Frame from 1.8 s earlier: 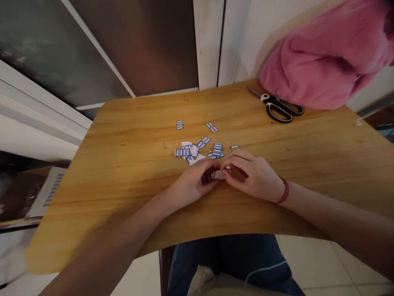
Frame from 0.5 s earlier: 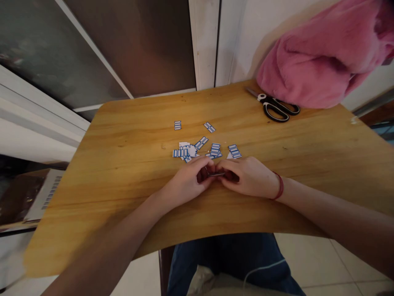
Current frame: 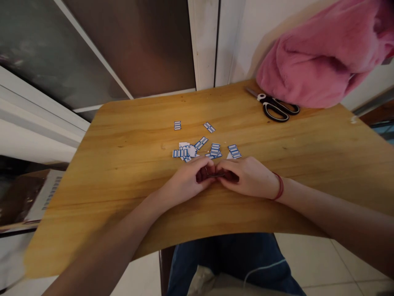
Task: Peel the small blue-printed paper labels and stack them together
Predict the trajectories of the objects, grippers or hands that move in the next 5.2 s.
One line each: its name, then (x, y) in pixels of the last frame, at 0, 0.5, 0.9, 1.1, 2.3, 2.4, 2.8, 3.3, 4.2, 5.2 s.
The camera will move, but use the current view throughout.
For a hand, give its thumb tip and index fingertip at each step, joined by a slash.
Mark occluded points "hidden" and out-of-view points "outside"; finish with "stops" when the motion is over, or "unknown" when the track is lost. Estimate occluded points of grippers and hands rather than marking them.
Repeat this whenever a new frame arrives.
small stack of blue-printed paper labels: (216, 175) (216, 175) (216, 175) (216, 176) (215, 176) (215, 176) (215, 175) (216, 175) (217, 174) (214, 166)
left hand: (216, 178)/(213, 177) (215, 180)/(211, 178) (215, 178)/(212, 177) (213, 179)/(213, 177) (214, 179)/(214, 178) (215, 180)/(214, 177) (215, 180)/(214, 175) (216, 179)/(214, 176) (215, 178)/(214, 178) (214, 165)/(206, 164)
right hand: (221, 177)/(218, 173) (220, 177)/(217, 173) (220, 177)/(218, 174) (219, 177)/(218, 174) (219, 177)/(218, 173) (219, 178)/(218, 172) (219, 178)/(218, 173) (219, 177)/(218, 172) (219, 176)/(219, 173) (219, 167)/(219, 164)

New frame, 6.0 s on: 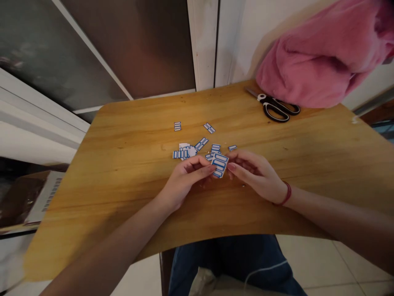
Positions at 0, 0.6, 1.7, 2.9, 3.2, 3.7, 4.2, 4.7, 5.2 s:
left hand: (216, 167)/(211, 173) (215, 165)/(214, 163) (224, 186)/(223, 150) (222, 182)/(222, 152) (219, 179)/(219, 149) (212, 164)/(210, 164) (212, 163)/(210, 169) (212, 165)/(210, 173) (215, 172)/(213, 177)
right hand: (228, 165)/(223, 165) (224, 165)/(228, 168) (222, 164)/(229, 171) (222, 168)/(225, 174) (221, 168)/(226, 173) (222, 163)/(227, 169) (223, 161)/(226, 167) stops

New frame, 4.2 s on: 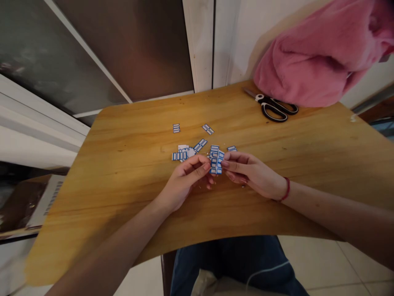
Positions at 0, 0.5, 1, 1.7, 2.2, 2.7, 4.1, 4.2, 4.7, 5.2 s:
small stack of blue-printed paper labels: (217, 163) (218, 162) (218, 164) (218, 167) (220, 162) (219, 166) (221, 162) (222, 162) (222, 159) (223, 156)
left hand: (210, 164)/(209, 170) (210, 167)/(209, 175) (214, 173)/(212, 179) (215, 176)/(211, 182) (216, 178)/(213, 185) (219, 177)/(214, 181) (216, 184)/(213, 183) (218, 185)/(214, 185) (220, 176)/(211, 178) (219, 174)/(216, 183)
right hand: (222, 162)/(225, 168) (222, 161)/(226, 168) (221, 164)/(224, 166) (219, 166)/(224, 166) (221, 163)/(227, 162) (221, 165)/(226, 164) (222, 162)/(228, 161) (223, 161)/(230, 160) (224, 158)/(229, 156) (224, 154)/(230, 154)

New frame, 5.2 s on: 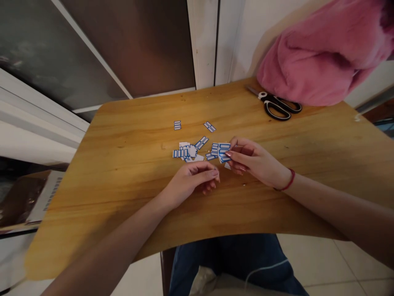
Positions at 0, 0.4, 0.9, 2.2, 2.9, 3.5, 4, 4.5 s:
small stack of blue-printed paper labels: (225, 154) (221, 160) (222, 165) (219, 178) (218, 171) (222, 177) (220, 183) (221, 184)
left hand: (221, 172)/(218, 181) (215, 168)/(205, 155) (219, 171)/(210, 157) (221, 179)/(213, 160) (225, 174)/(213, 165) (216, 175)/(220, 177) (214, 180)/(217, 185) (216, 183)/(218, 189)
right hand: (227, 152)/(232, 151) (224, 158)/(229, 160) (223, 162)/(226, 163) (221, 181)/(219, 186) (223, 167)/(226, 178) (224, 178)/(236, 185) (222, 185)/(232, 191) (222, 188)/(232, 193)

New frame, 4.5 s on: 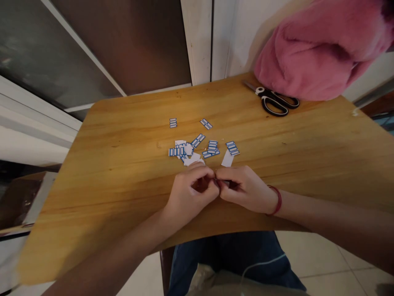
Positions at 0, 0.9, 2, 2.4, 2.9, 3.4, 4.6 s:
left hand: (213, 182)/(214, 188) (217, 174)/(215, 177) (219, 173)/(215, 178) (217, 174)/(212, 177) (211, 164)/(211, 172) (215, 168)/(212, 177) (214, 171)/(211, 174)
right hand: (218, 187)/(229, 191) (219, 174)/(236, 183) (217, 174)/(230, 185) (216, 177)/(225, 187) (217, 169)/(228, 180) (216, 173)/(227, 183) (217, 172)/(225, 183)

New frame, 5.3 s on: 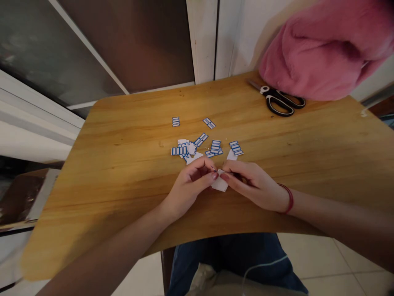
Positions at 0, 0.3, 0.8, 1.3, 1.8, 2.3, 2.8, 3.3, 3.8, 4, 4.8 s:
small stack of blue-printed paper labels: (220, 181) (221, 179) (221, 173) (219, 169) (219, 170) (220, 169) (219, 170) (222, 171) (224, 162) (224, 163) (218, 166)
left hand: (219, 173)/(214, 176) (218, 174)/(213, 176) (223, 176)/(217, 176) (211, 173)/(213, 179) (211, 173)/(213, 180) (211, 172)/(213, 180) (211, 172)/(213, 180) (211, 172)/(220, 175) (206, 167)/(211, 170) (218, 172)/(217, 177) (211, 168)/(212, 164)
right hand: (221, 177)/(232, 185) (221, 174)/(230, 183) (226, 169)/(228, 180) (229, 176)/(221, 167) (228, 171)/(223, 170) (229, 168)/(222, 168) (227, 168)/(220, 169) (227, 156)/(218, 167) (227, 156)/(228, 163) (227, 159)/(227, 165) (224, 165)/(222, 168)

